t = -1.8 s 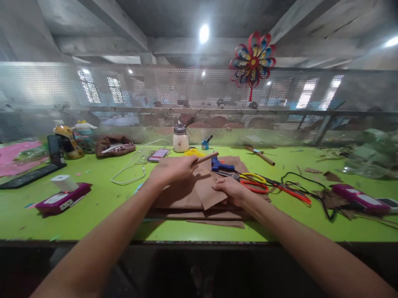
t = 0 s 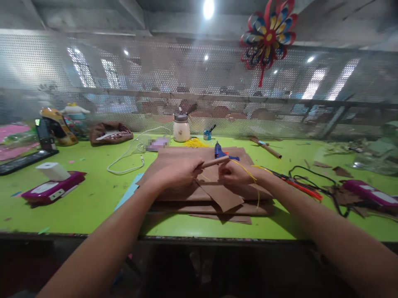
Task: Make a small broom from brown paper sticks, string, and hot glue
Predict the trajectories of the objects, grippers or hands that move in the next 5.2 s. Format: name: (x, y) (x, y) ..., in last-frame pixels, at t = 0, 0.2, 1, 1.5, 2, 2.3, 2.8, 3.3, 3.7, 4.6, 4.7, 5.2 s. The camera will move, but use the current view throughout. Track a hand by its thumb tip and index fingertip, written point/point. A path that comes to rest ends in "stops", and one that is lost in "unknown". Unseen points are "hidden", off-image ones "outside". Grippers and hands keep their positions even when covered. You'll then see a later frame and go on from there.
brown paper stick broom: (198, 166) (197, 169) (191, 173) (190, 172) (192, 162) (190, 161) (189, 162) (193, 161) (194, 159) (197, 178) stops
small brown paper piece: (222, 195) (222, 195) (211, 189) (214, 192) stops
yellow string: (248, 173) (247, 179) (239, 176) (234, 174) (226, 165) (227, 162) (224, 160) (237, 156) (240, 158) (242, 178) (243, 177) hidden
left hand: (201, 174)/(201, 175) (200, 173)/(199, 176) (199, 176)/(195, 178) (200, 178)/(196, 178) (196, 167)/(201, 165) (197, 166)/(205, 161) (195, 165)/(198, 163) (198, 166)/(203, 164) (202, 162)/(206, 159) (209, 182)/(203, 184) stops
right hand: (226, 178)/(223, 182) (238, 169)/(236, 172) (215, 197)/(215, 202) (225, 156)/(220, 144) (195, 188)/(191, 187) (197, 181)/(195, 184) (201, 186)/(199, 186) (207, 172)/(207, 177) (206, 176)/(200, 175) (243, 176)/(246, 180) (249, 171)/(251, 175) (225, 201)/(228, 203)

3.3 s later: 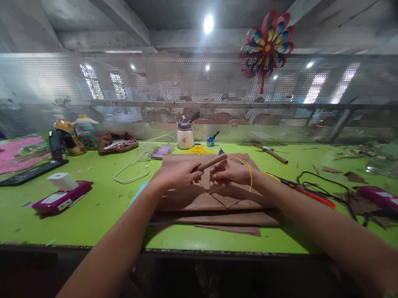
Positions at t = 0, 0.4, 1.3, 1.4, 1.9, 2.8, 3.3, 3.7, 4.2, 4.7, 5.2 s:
brown paper stick broom: (198, 168) (200, 167) (202, 186) (201, 187) (200, 185) (197, 188) (191, 192) (191, 195) (192, 194) (194, 195) (193, 198)
small brown paper piece: (219, 200) (219, 200) (219, 200) (219, 200) (221, 200) (220, 200) (211, 199) stops
yellow string: (243, 163) (246, 165) (249, 185) (250, 184) hidden hidden (259, 194) hidden hidden hidden hidden
left hand: (204, 174)/(208, 171) (207, 170)/(211, 166) (215, 189)/(209, 192) (213, 191)/(209, 193) (213, 188)/(210, 190) (210, 189)/(206, 192) (206, 193)/(204, 194) (199, 194)/(207, 190) (199, 191)/(201, 195) (199, 197)/(205, 197) (208, 199)/(208, 183)
right hand: (212, 179)/(213, 184) (211, 184)/(205, 183) (249, 183)/(253, 187) (255, 178)/(258, 182) (233, 210)/(235, 211) (233, 206)/(236, 207) (221, 205)/(223, 211) (218, 198)/(219, 204) (219, 193)/(218, 196) (218, 192)/(220, 193) (218, 191)/(216, 192)

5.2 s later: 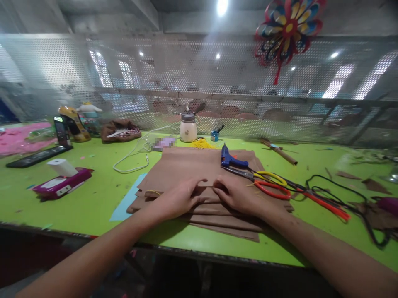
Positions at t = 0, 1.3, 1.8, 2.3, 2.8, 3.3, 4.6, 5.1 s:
brown paper stick broom: (189, 195) (190, 197) (191, 199) (191, 199) (191, 197) (192, 193) (193, 188) (195, 184)
small brown paper piece: (208, 195) (212, 198) (214, 200) (212, 199) (211, 198) (211, 196) (210, 189) (211, 186)
left hand: (205, 197)/(206, 180) (206, 198)/(208, 197) (208, 200)/(210, 200) (207, 199)/(207, 202) (210, 199)/(209, 199) (207, 194)/(205, 200) (206, 188)/(206, 186) (205, 184)/(205, 183)
right hand: (216, 189)/(214, 190) (221, 200)/(221, 202) (224, 203)/(222, 202) (224, 205)/(223, 203) (220, 203)/(220, 206) (218, 198)/(222, 203) (218, 191)/(220, 197) (219, 187)/(218, 189)

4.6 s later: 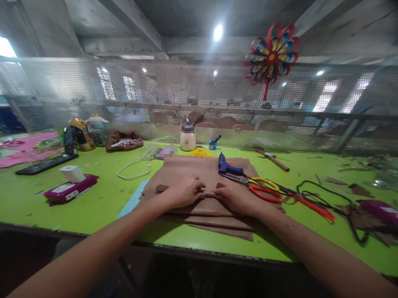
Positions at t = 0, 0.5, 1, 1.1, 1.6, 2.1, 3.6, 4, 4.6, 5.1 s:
brown paper stick broom: (193, 192) (195, 188) (195, 185) (195, 184) (196, 182) (197, 180) (212, 152) (212, 154) (209, 156) (217, 148)
small brown paper piece: (209, 194) (209, 191) (210, 188) (210, 187) (211, 184) (211, 182) (224, 164) (224, 166) (221, 167) (228, 162)
left hand: (205, 192)/(205, 190) (205, 189)/(205, 188) (203, 187)/(204, 186) (203, 185)/(204, 184) (203, 183)/(208, 175) (205, 183)/(211, 170) (212, 167)/(210, 166) (213, 168)/(210, 168) (212, 172)/(203, 180) (228, 188)/(230, 182)
right hand: (216, 195)/(218, 200) (217, 191)/(216, 193) (215, 189)/(217, 191) (217, 187)/(214, 185) (217, 186)/(215, 187) (218, 186)/(218, 187) (227, 169)/(231, 178) (227, 170)/(230, 178) (225, 172)/(227, 178) (230, 165)/(231, 173)

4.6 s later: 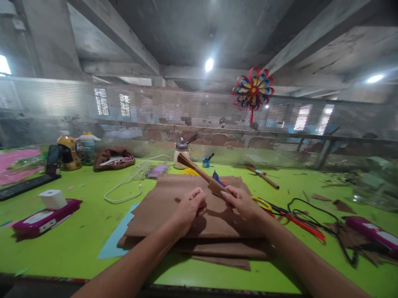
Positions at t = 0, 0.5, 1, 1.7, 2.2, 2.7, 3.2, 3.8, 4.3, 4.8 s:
brown paper stick broom: (205, 177) (213, 170) (200, 171) (197, 176) (204, 179) (201, 176) (193, 176) (194, 174) (196, 177) (200, 179)
small brown paper piece: (217, 189) (223, 183) (218, 191) (217, 198) (220, 196) (216, 194) (209, 190) (209, 191) (210, 195) (212, 194)
yellow string: (242, 211) (243, 209) (227, 206) (233, 224) (235, 227) (235, 233) (227, 223) (221, 217) (227, 226) (223, 227)
left hand: (208, 194)/(199, 203) (225, 212)/(226, 205) (215, 193)/(221, 181) (213, 190)/(215, 188) (214, 190)/(217, 185) (214, 190)/(217, 187) (204, 182)/(208, 181) (206, 184)/(209, 179) (207, 186)/(208, 183) (210, 188)/(211, 184)
right hand: (221, 194)/(223, 200) (226, 187)/(227, 194) (225, 198)/(228, 208) (224, 199)/(212, 205) (217, 199)/(213, 203) (216, 200)/(214, 206) (214, 201)/(214, 208) (215, 203)/(215, 213) (213, 210)/(211, 213) (213, 203)/(208, 209)

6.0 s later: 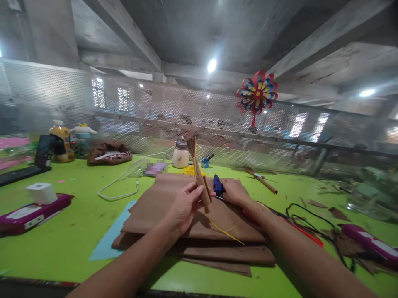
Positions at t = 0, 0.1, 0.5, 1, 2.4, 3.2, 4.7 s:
brown paper stick broom: (199, 175) (199, 176) (202, 179) (210, 183) (213, 183) stops
small brown paper piece: (205, 195) (204, 195) (205, 195) (209, 200) (213, 201) (211, 198) (211, 205)
yellow string: (223, 231) (220, 229) (214, 228) (212, 228) (213, 230) stops
blue hot glue gun: (219, 186) (223, 186) (252, 184) (248, 189) stops
left hand: (206, 188)/(206, 186) (205, 188)/(205, 186) (207, 190)/(209, 188) (214, 195)/(215, 192) stops

